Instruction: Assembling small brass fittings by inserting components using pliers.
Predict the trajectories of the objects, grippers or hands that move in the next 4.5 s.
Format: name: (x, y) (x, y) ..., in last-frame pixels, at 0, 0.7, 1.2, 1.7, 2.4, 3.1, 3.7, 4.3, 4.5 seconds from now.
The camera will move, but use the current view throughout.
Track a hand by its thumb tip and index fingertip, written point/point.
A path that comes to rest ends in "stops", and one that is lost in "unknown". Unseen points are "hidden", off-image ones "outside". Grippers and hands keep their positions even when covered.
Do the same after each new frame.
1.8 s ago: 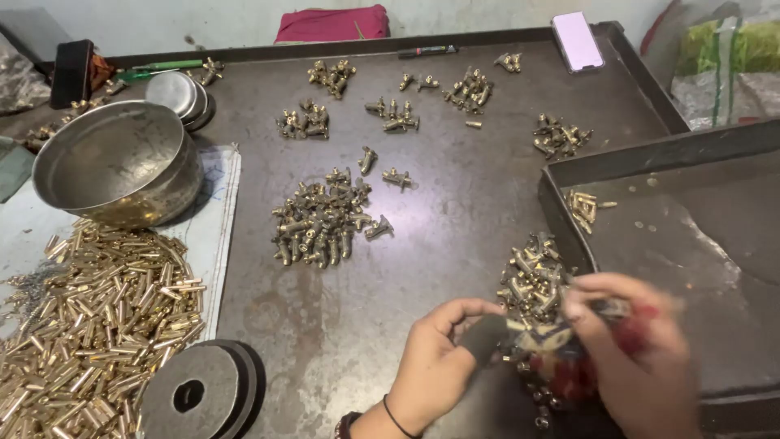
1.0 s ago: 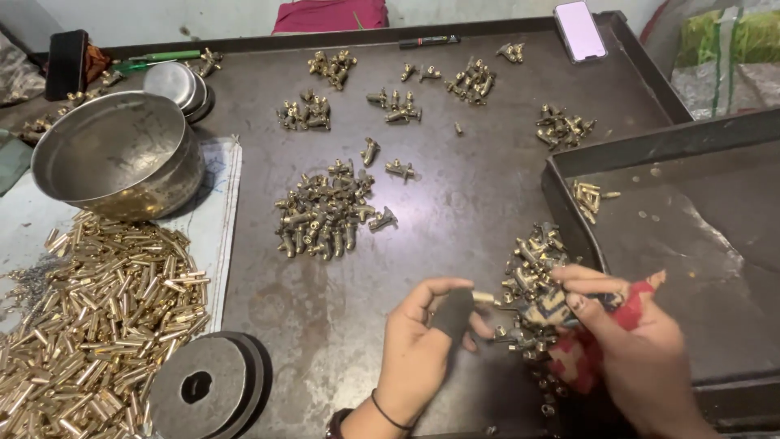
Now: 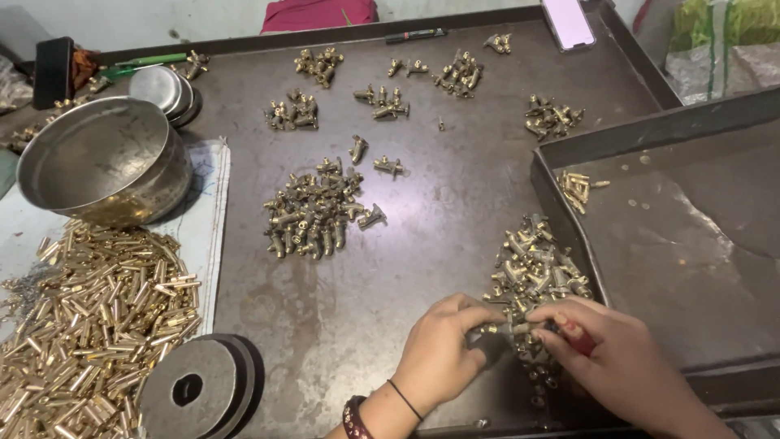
pliers with red cloth-wrapped handles: (570, 337) (596, 318) (656, 185) (607, 198) (543, 353) (595, 328) (598, 341) (573, 330) (559, 340)
small brass pin: hidden hidden hidden hidden hidden (480, 319) (544, 326) (538, 322) (525, 328)
left hand: (478, 348)/(500, 323) (294, 251)/(286, 241) (289, 257)/(269, 230) (460, 329)/(485, 294) (494, 334)/(504, 328) (462, 322)/(476, 307) (477, 307)/(477, 290) (484, 346)/(509, 317) (481, 352)/(506, 317)
right hand: (532, 334)/(534, 309) (566, 317)/(570, 290) (623, 189)/(639, 171) (591, 213)/(611, 218) (514, 349)/(515, 326) (569, 319)/(558, 311) (568, 332)/(559, 319) (556, 331)/(551, 310) (550, 348)/(539, 320)

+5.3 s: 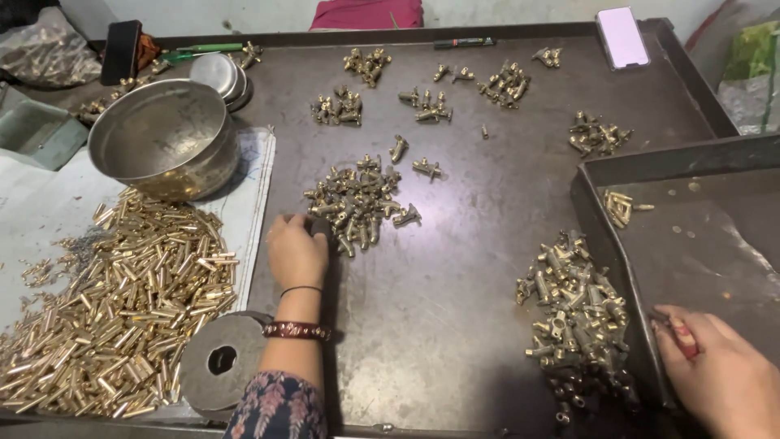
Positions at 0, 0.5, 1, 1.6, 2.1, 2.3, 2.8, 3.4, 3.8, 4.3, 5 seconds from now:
pliers with red cloth-wrapped handles: (680, 334) (648, 241) (639, 244) (649, 379) (582, 388) (656, 372) (653, 388) (619, 395) (610, 390) (688, 359) (642, 225)
small brass pin: hidden hidden hidden (572, 364) (541, 373) (547, 352) (593, 364) (579, 358) hidden hidden hidden
brass valve fitting: hidden hidden hidden hidden hidden hidden (532, 282) (562, 350) (558, 360) hidden hidden
left hand: (315, 234)/(308, 222) (506, 349)/(542, 316) (502, 331)/(529, 305) (542, 381)/(563, 354) (518, 391)/(534, 368) (523, 365)/(534, 341) (526, 310)/(541, 278) (534, 349)/(550, 344) (525, 349)/(541, 347) (354, 189)/(351, 180) (519, 333)/(550, 305)
right hand: (661, 326)/(666, 316) (637, 241)/(650, 243) (635, 255)/(646, 251) (586, 363)/(603, 337) (553, 381)/(555, 370) (633, 352)/(622, 340) (609, 381)/(609, 360) (586, 374)/(593, 350) (582, 384)/(581, 349) (657, 342)/(669, 319) (621, 241)/(647, 243)

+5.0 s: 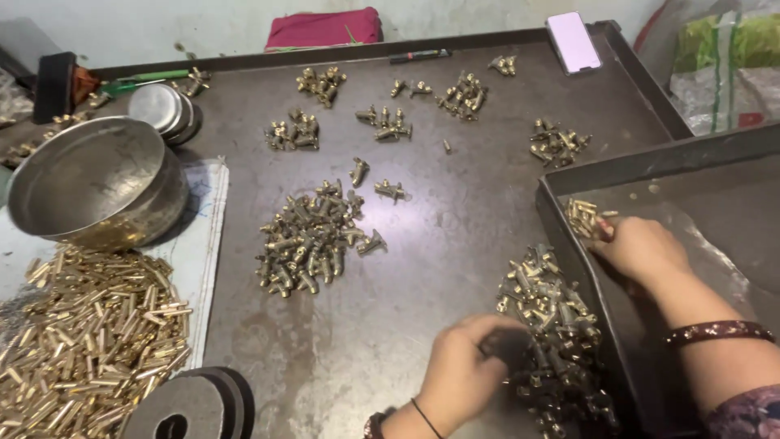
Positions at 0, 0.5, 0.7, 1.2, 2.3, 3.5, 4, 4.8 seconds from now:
pliers with red cloth-wrapped handles: (606, 229) (615, 237) (662, 272) (560, 400) (627, 401) (668, 367) (692, 248) (632, 286)
left hand: (494, 364)/(523, 332) (484, 355)/(513, 322) (490, 352)/(510, 306) (523, 389)/(530, 383) (478, 334)/(489, 307) (333, 230)/(340, 221) (405, 269)/(419, 233) (488, 356)/(506, 332)
right hand: (588, 247)/(612, 247) (610, 257)/(628, 254) (634, 260)/(641, 264) (562, 394)/(579, 376) (607, 390)/(593, 371) (653, 361)/(655, 342) (653, 245)/(657, 227) (585, 256)/(585, 244)

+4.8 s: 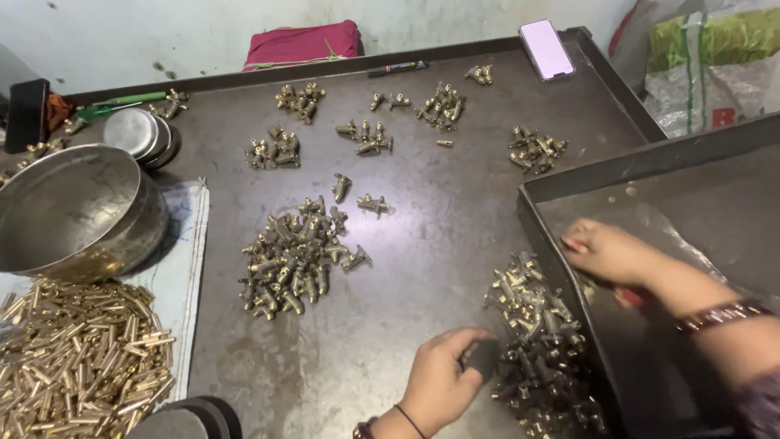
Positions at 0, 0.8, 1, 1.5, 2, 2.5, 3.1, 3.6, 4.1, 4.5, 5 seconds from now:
pliers with red cloth-wrapped handles: (615, 280) (658, 299) (561, 408) outside outside (525, 335) (570, 328) (558, 335) (635, 284) (614, 289) (629, 301)
small brass pin: hidden hidden hidden (453, 387) (472, 338) (492, 287) (510, 322) (528, 328) hidden hidden hidden
left hand: (474, 363)/(490, 338) (487, 381)/(509, 355) (515, 406)/(519, 382) (431, 422)/(454, 381) outside (472, 295)/(481, 280) (495, 343)/(498, 320) (476, 378)/(512, 323) (386, 275)/(392, 249) (338, 255)/(345, 238) (543, 361)/(558, 300)
right hand: (568, 253)/(568, 241) (620, 309)/(624, 293) (532, 417)/(524, 382) outside outside (542, 352)/(524, 332) (549, 328)/(546, 315) (535, 335)/(528, 329) (632, 304)/(636, 278) (617, 305)/(623, 291) (603, 301)/(596, 290)

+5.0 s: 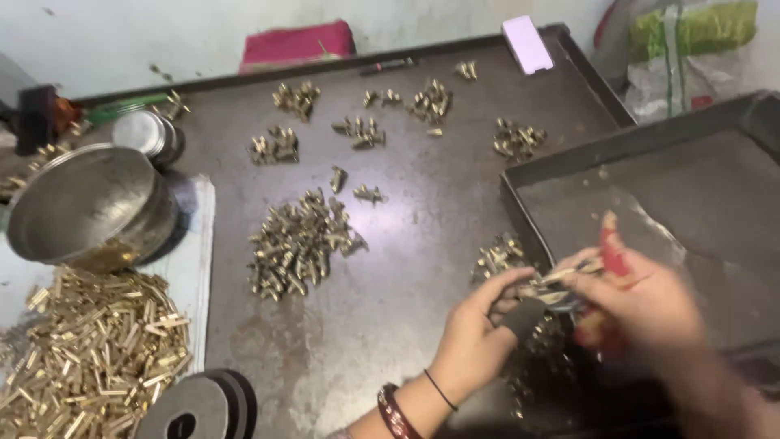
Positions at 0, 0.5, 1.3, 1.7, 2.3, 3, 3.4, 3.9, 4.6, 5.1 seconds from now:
pliers with red cloth-wrapped handles: (595, 280) (531, 366) (650, 327) (619, 345) (606, 336) (581, 346) (562, 319) (542, 320) (635, 315) (574, 264)
small brass pin: hidden hidden hidden hidden (554, 314) (557, 332) (539, 299) (503, 323) hidden hidden
brass valve fitting: hidden hidden hidden hidden hidden hidden (466, 315) (479, 329) (388, 245) (373, 243)
left hand: (519, 332)/(531, 280) (487, 336)/(494, 342) (420, 309)/(425, 285) (470, 341)/(463, 329) (486, 300)/(493, 278) (474, 324)/(474, 315) (454, 326)/(446, 324) (465, 348)/(474, 344) (371, 257)/(384, 245) (481, 317)/(494, 298)
right hand: (572, 281)/(568, 272) (507, 354)/(511, 327) (634, 306)/(619, 295) (594, 324)/(585, 325) (568, 326)/(564, 307) (557, 337)/(553, 325) (545, 319)/(551, 310) (513, 330)/(517, 303) (608, 309)/(611, 288) (573, 278)/(583, 268)

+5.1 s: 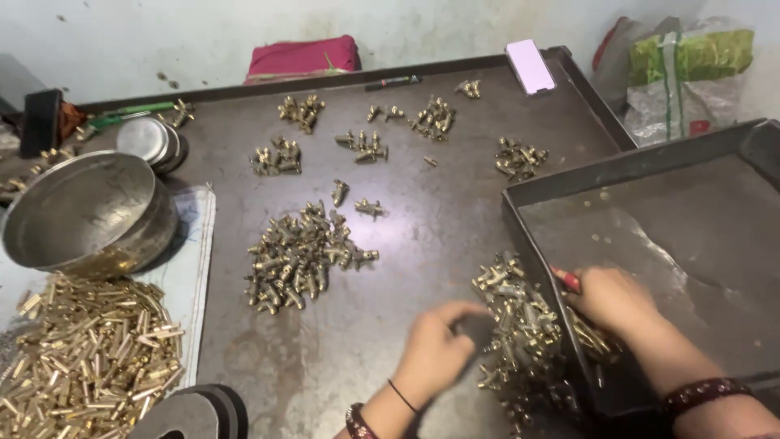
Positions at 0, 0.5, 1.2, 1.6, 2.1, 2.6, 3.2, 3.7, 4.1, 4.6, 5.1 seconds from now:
pliers with red cloth-wrapped handles: (568, 282) (558, 339) (557, 377) (555, 368) (616, 365) (573, 359) (659, 281) (574, 293) (571, 292) (568, 356) (542, 401)
small brass pin: hidden hidden hidden hidden (568, 342) (525, 345) hidden hidden hidden hidden hidden
left hand: (473, 334)/(487, 314) (483, 365)/(507, 325) (502, 361)/(499, 362) (495, 352)/(502, 323) (501, 327)/(516, 304) (467, 350)/(477, 328) (389, 302)/(387, 287) (429, 279)/(421, 262) (499, 381)/(525, 352) (503, 360)/(510, 339) (496, 389)/(514, 380)
right hand: (566, 296)/(576, 286) (529, 334)/(522, 332) (529, 371)/(527, 364) (539, 360)/(530, 340) (591, 350)/(578, 338) (548, 357)/(542, 339) (631, 283)/(639, 267) (572, 301)/(589, 301) (577, 299)/(583, 301) (533, 355)/(530, 344) (514, 392)/(522, 378)

